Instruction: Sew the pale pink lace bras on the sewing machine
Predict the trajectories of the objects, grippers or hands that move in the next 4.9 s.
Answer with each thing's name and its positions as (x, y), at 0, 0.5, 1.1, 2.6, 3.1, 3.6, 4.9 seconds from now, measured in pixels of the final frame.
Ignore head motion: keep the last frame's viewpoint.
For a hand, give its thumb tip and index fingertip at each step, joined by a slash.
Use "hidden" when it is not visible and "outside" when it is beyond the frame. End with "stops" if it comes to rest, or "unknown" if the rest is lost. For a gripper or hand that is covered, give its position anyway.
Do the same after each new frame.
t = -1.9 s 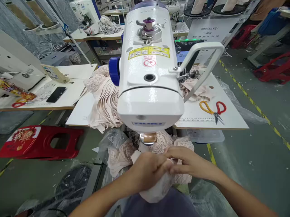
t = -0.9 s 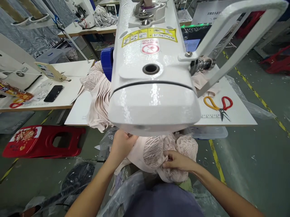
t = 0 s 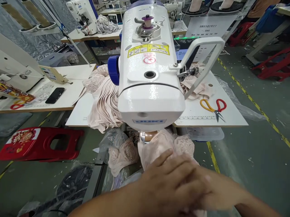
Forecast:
pale pink lace bra: (159, 154) (164, 152) (173, 151) stops
black thread snips on red ribbon: hidden hidden hidden hidden (201, 131) (220, 149) (175, 147)
left hand: outside/(201, 186) (154, 160)/(157, 146) (151, 159)/(157, 148) (149, 152)/(151, 148) (149, 147)/(151, 148) (149, 144)/(151, 145) (143, 129)/(138, 140)

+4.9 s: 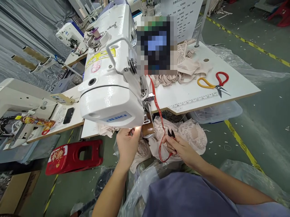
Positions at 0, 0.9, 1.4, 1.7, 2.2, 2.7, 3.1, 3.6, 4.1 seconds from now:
black thread snips on red ribbon: (172, 135) (149, 123) (148, 128) (192, 138) (158, 140) (172, 129) hidden hidden hidden
left hand: (138, 126)/(136, 137) (138, 126)/(138, 131) (141, 131)/(140, 131) (151, 140)/(152, 139) (151, 135)/(152, 138) (144, 131)/(146, 136) (141, 127)/(141, 131) (141, 126)/(141, 132) (141, 126)/(141, 136)
right hand: (167, 136)/(163, 143) (145, 124)/(141, 121) (148, 128)/(149, 131) (182, 144)/(190, 145) (159, 135)/(160, 148) (171, 126)/(168, 130) (192, 125)/(191, 119) (185, 127)/(184, 122) (183, 127)/(182, 123)

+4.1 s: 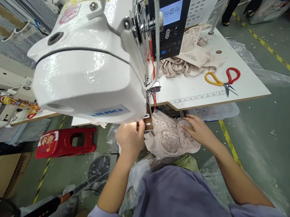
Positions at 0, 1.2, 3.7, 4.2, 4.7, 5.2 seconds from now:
pale pink lace bra: (172, 136) (172, 139) hidden (157, 151) (155, 139) (153, 139)
left hand: (138, 119)/(137, 130) (152, 146)/(151, 138) unknown
right hand: (183, 124)/(181, 120) (166, 114)/(165, 117) (172, 48)/(177, 37) (152, 131)/(164, 137) (144, 119)/(155, 125) (159, 150)/(158, 145)

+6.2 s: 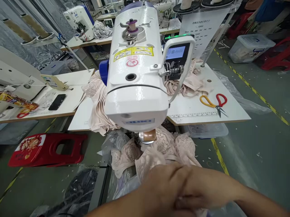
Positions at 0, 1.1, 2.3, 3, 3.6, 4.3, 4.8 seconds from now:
pale pink lace bra: (156, 160) (155, 150) (157, 148) (156, 159) (159, 151) (162, 149) (160, 150)
left hand: outside/(191, 174) (141, 128)/(138, 132) (132, 130)/(132, 134) (148, 143)/(145, 151) (140, 131)/(137, 136) (158, 160)/(146, 141) (133, 158)/(138, 143)
right hand: (175, 199)/(187, 208) (152, 131)/(155, 133) (178, 130)/(177, 130) (153, 142)/(159, 149) (149, 131)/(156, 136) (164, 135)/(170, 142) (182, 140)/(185, 147)

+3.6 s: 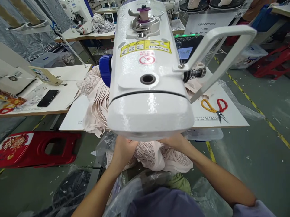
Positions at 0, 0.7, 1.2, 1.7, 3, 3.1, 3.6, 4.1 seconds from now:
pale pink lace bra: (159, 157) (162, 154) (159, 155) (166, 158) (177, 151) stops
pale pink lace bra: (123, 168) (123, 168) (123, 168) (118, 164) (174, 214) (167, 208) (156, 165) (153, 157)
left hand: (140, 135)/(136, 141) (156, 165)/(144, 145) (130, 163)/(136, 147) (113, 159)/(111, 158) (161, 167)/(148, 176) (168, 170)/(155, 181) (142, 139)/(135, 150) (139, 136)/(138, 139)
right hand: (150, 136)/(156, 141) (165, 141)/(171, 147) (185, 146)/(187, 153) (178, 151)/(178, 141) unknown

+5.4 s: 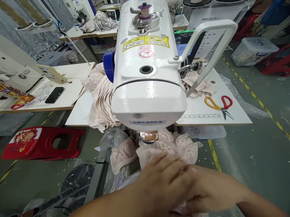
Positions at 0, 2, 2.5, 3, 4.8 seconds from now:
pale pink lace bra: (153, 157) (161, 146) (158, 153) (161, 152) (186, 153)
right hand: (179, 198)/(184, 208) (180, 137)/(177, 134) (168, 181)/(165, 186) (152, 131)/(160, 137) (225, 147)/(229, 156)

